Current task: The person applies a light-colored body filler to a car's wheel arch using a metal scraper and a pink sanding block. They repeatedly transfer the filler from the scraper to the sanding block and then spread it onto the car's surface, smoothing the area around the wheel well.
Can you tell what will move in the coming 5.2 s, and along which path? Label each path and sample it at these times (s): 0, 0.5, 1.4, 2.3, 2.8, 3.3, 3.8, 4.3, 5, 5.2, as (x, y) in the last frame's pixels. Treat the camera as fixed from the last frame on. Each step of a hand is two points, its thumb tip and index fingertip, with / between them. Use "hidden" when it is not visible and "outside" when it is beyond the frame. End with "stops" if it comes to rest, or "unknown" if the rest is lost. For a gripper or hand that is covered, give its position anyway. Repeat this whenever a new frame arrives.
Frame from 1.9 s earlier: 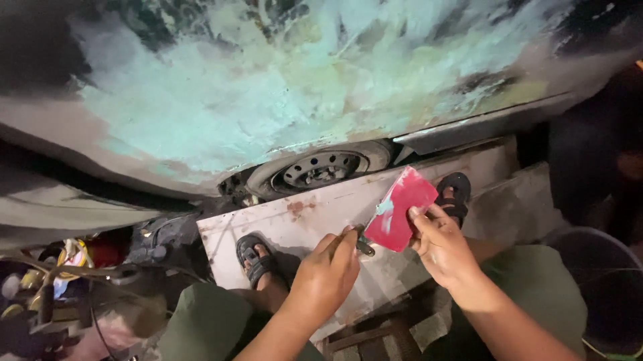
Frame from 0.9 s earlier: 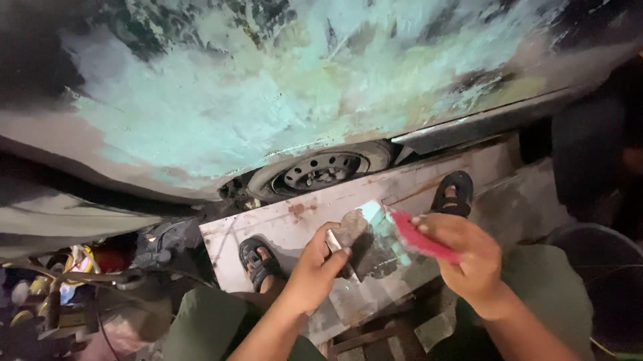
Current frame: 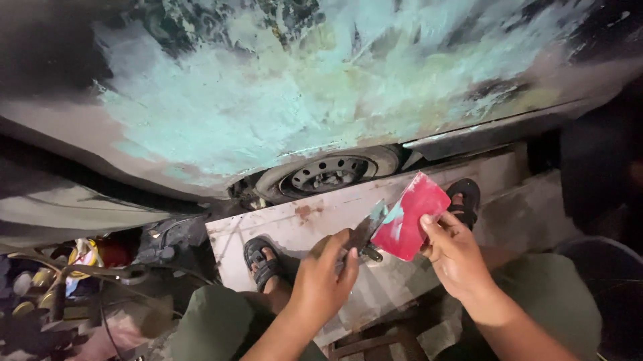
metal scraper: (366, 230) (362, 240) (357, 228) (384, 226) (381, 243) (331, 207) (221, 189) (172, 200) (149, 179) (108, 177)
pink plastic spreader: (410, 216) (411, 219) (427, 227) (420, 217) (441, 236) (438, 206) (432, 204) (425, 203) (418, 205) (416, 207)
left hand: (353, 254)/(349, 233) (364, 264)/(371, 243) (335, 239)/(322, 214) (372, 252)/(380, 236) (361, 251)/(364, 233) (311, 225)/(289, 209) (217, 204)/(213, 208) (165, 209)/(165, 210) (141, 176)/(145, 176) (105, 189)/(113, 188)
right hand: (425, 221)/(420, 216) (425, 221)/(423, 227) (440, 235)/(433, 221) (434, 218)/(430, 226) (442, 235)/(440, 221) (446, 216)/(442, 207) (441, 213)/(443, 205) (431, 209)/(435, 203) (423, 214)/(425, 204) (422, 214)/(427, 205)

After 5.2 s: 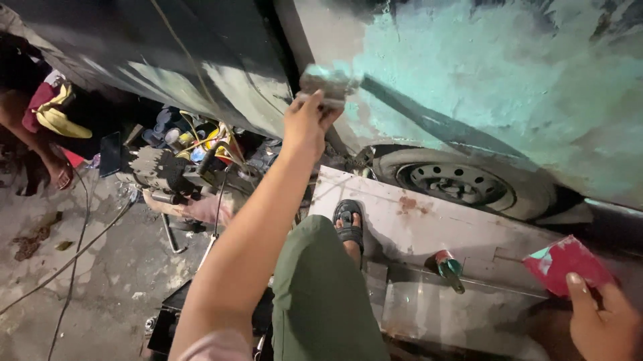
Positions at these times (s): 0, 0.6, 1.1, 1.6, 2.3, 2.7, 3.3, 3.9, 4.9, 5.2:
metal scraper: (325, 86) (287, 151) (279, 153) (282, 156) (275, 161) (276, 154) (285, 157) (286, 154) (287, 152) (338, 155)
pink plastic spreader: (568, 267) (399, 203) (349, 121) (332, 72) (356, 122) (369, 184) (357, 114) (356, 58) (378, 192) (422, 215)
left hand: (319, 95)/(322, 97) (284, 167)/(283, 165) (279, 170)/(280, 170) (278, 172)/(277, 179) (274, 175)/(275, 179) (278, 170)/(280, 169) (285, 171)/(288, 171) (283, 170)/(284, 168) (285, 168)/(287, 165) (324, 172)/(328, 167)
right hand: (573, 278)/(581, 273) (400, 202)/(399, 203) (347, 121)/(349, 127) (333, 77)/(345, 88) (351, 132)/(350, 130) (372, 188)/(379, 184) (361, 112)/(370, 119) (353, 76)/(367, 89) (383, 201)/(385, 198) (423, 224)/(421, 220)

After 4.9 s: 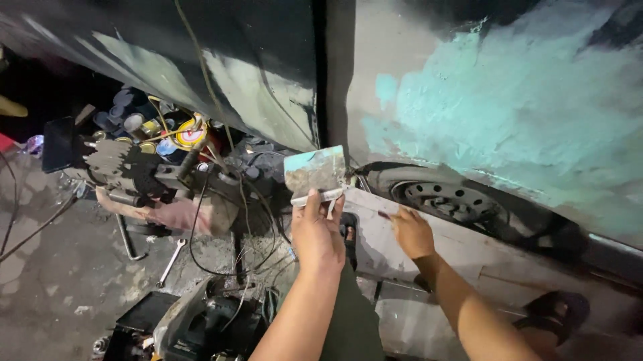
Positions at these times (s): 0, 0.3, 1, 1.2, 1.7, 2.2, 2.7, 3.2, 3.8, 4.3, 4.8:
metal scraper: (315, 175) (379, 187) (556, 294) (556, 302) (548, 297) (527, 291) (543, 282) (541, 276) (558, 298) (555, 307) (536, 301)
pink plastic spreader: (388, 216) (442, 247) outside outside outside (615, 328) (597, 317) (593, 300) (581, 301) (573, 306) (579, 311)
left hand: (314, 195)/(311, 190) (365, 206)/(364, 197) (529, 294)/(530, 288) (527, 300)/(522, 302) (528, 302)/(523, 303) (514, 296)/(509, 301) (515, 294)/(501, 299) (528, 300)/(522, 294) (540, 323)/(537, 299) (528, 330)/(553, 311) (486, 321)/(533, 305)
right hand: (393, 226)/(395, 222) (444, 259)/(439, 252) outside outside outside (637, 348)/(623, 330) (605, 321)/(604, 302) (623, 313)/(609, 303) (609, 312)/(593, 299) (595, 315)/(587, 310) (602, 320)/(591, 318)

